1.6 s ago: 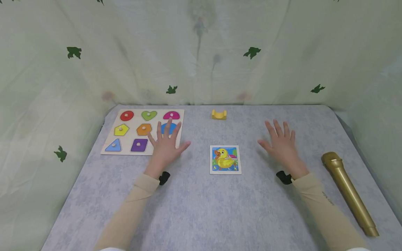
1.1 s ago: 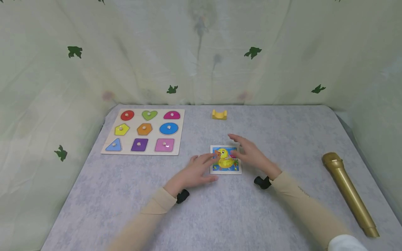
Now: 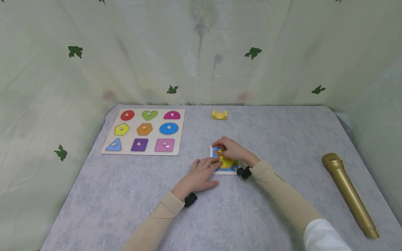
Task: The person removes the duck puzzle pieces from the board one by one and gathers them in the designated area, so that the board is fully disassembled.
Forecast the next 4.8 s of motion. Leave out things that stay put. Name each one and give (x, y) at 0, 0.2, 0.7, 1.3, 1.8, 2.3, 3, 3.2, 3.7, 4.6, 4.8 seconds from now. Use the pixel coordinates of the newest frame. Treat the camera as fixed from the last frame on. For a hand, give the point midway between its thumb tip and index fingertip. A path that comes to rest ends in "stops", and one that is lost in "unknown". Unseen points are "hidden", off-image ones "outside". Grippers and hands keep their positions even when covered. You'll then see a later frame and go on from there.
blue puzzle piece with orange beak: (217, 151) (217, 151) (220, 148) (249, 148) stops
puzzle piece with duck head: (225, 152) (225, 152) (225, 152) (225, 152) (225, 152) (225, 152) (224, 151) (225, 151) (225, 151) (234, 144) (252, 145)
right hand: (212, 150) (211, 150) (214, 144) (243, 144) (244, 146) (223, 149) (218, 153) (218, 153) (218, 152) (229, 142) (246, 142)

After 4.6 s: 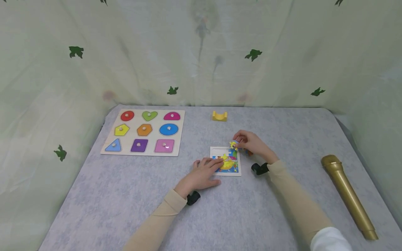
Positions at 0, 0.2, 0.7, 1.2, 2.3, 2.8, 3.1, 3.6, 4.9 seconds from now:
puzzle piece with duck head: (234, 145) (252, 146) (262, 152) stops
blue and green corner puzzle piece: (233, 153) (233, 153) (233, 153) (233, 153) (234, 152) (238, 150) (258, 148) (276, 153) (277, 154)
right hand: (229, 143) (245, 143) (256, 149) (251, 149) (227, 155) (231, 147) (252, 144) (270, 150) (228, 158)

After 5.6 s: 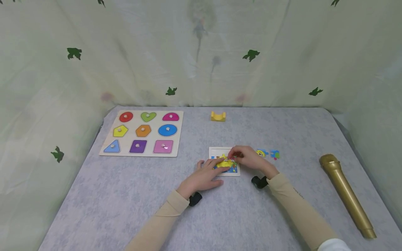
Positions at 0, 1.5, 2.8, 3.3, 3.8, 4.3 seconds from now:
pink and yellow duck tail puzzle piece: (232, 159) (275, 166) stops
yellow duck body puzzle piece: (225, 160) (225, 160) (224, 160) (223, 160) (244, 158) (261, 162)
right hand: (226, 159) (268, 163) (219, 159) (218, 158) (238, 154) (256, 158)

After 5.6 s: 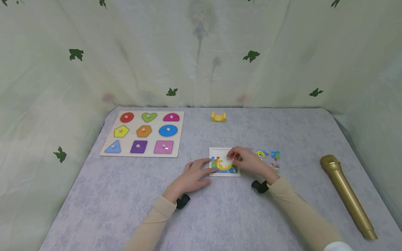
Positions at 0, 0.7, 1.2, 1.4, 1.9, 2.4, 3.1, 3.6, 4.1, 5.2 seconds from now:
blue and yellow duck chest puzzle piece: (216, 161) (217, 160) (219, 157) (224, 153) (247, 161) (248, 162) hidden hidden hidden (248, 162)
blue water corner puzzle piece: (234, 169) (234, 169) (234, 169) (234, 169) (234, 169) (234, 169) (234, 169) (233, 168) (233, 168) (274, 178)
right hand: (225, 160) (213, 159) (214, 157) (220, 152) (241, 157) (243, 160) (229, 164) (227, 166) (227, 165) (267, 174)

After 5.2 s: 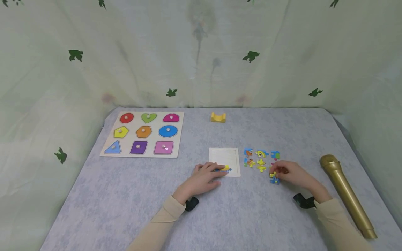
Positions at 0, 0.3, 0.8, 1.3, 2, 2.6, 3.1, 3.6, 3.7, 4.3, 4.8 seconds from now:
yellow and blue duck belly puzzle piece: (226, 169) (226, 169) (226, 169) (226, 169) (224, 169) (254, 169) (261, 178) stops
left hand: (218, 177) (218, 177) (211, 177) stops
right hand: (267, 174) (267, 175) (242, 166) (223, 166) (220, 165) (248, 166) (255, 173) (250, 168) (244, 168) (216, 164) (211, 165)

